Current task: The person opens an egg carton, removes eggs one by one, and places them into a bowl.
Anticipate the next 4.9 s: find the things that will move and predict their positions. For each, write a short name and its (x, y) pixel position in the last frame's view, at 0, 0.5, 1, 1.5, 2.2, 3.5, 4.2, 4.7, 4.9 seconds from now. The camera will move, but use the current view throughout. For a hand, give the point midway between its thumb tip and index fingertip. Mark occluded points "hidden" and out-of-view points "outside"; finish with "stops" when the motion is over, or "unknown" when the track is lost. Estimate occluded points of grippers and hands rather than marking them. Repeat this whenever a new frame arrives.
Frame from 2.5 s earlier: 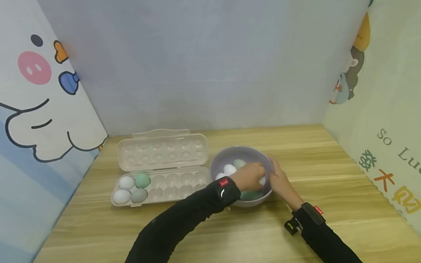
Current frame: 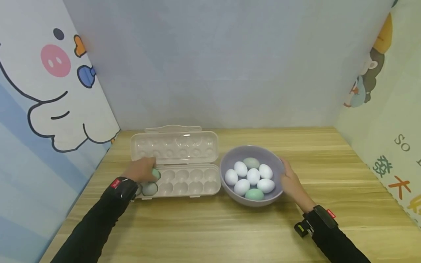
mint green egg: (155, 174) (174, 155) (238, 162) (246, 177) (245, 181) stops
gray-green egg: (149, 189) (149, 189) (149, 189) (149, 189) hidden (152, 188) (151, 177) (150, 172) (150, 170)
left hand: (156, 171) (176, 155) (235, 160) (243, 174) (221, 158) (152, 183) (150, 176) (150, 171) (149, 169)

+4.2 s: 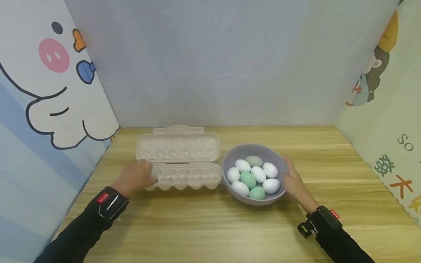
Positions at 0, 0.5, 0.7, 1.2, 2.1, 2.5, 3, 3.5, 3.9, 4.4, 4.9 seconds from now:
gray-green egg: (153, 175) (151, 170) (152, 169) (154, 162) (240, 156) (250, 165) stops
white egg: (161, 183) (161, 183) (161, 183) (161, 183) (161, 183) (161, 183) (161, 183) (161, 183) (161, 183) (139, 174) (127, 169)
left hand: (152, 174) (152, 170) (151, 168) (154, 162) (236, 154) (246, 162) (247, 163) (201, 146) (146, 150) (130, 172) (136, 169)

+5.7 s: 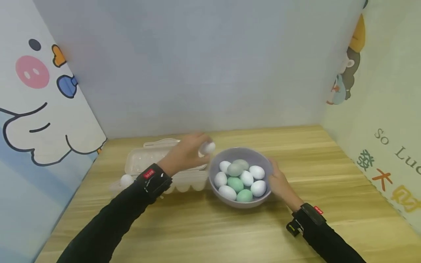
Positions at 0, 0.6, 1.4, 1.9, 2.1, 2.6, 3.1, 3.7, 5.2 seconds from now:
white egg: (208, 148) (258, 173) (257, 178) (256, 174) stops
white egg: (127, 181) (127, 181) (127, 181) (127, 181) (127, 180) (128, 178) (131, 173) (223, 170) (243, 185)
left hand: (207, 150) (251, 171) (253, 175) (191, 158) (163, 159) (132, 176) (136, 172) (221, 170) (239, 184)

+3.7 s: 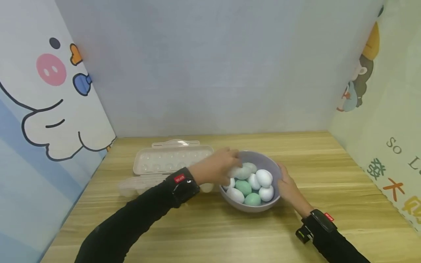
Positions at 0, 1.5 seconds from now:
white egg: (233, 172) (252, 187)
left hand: (230, 172) (247, 186)

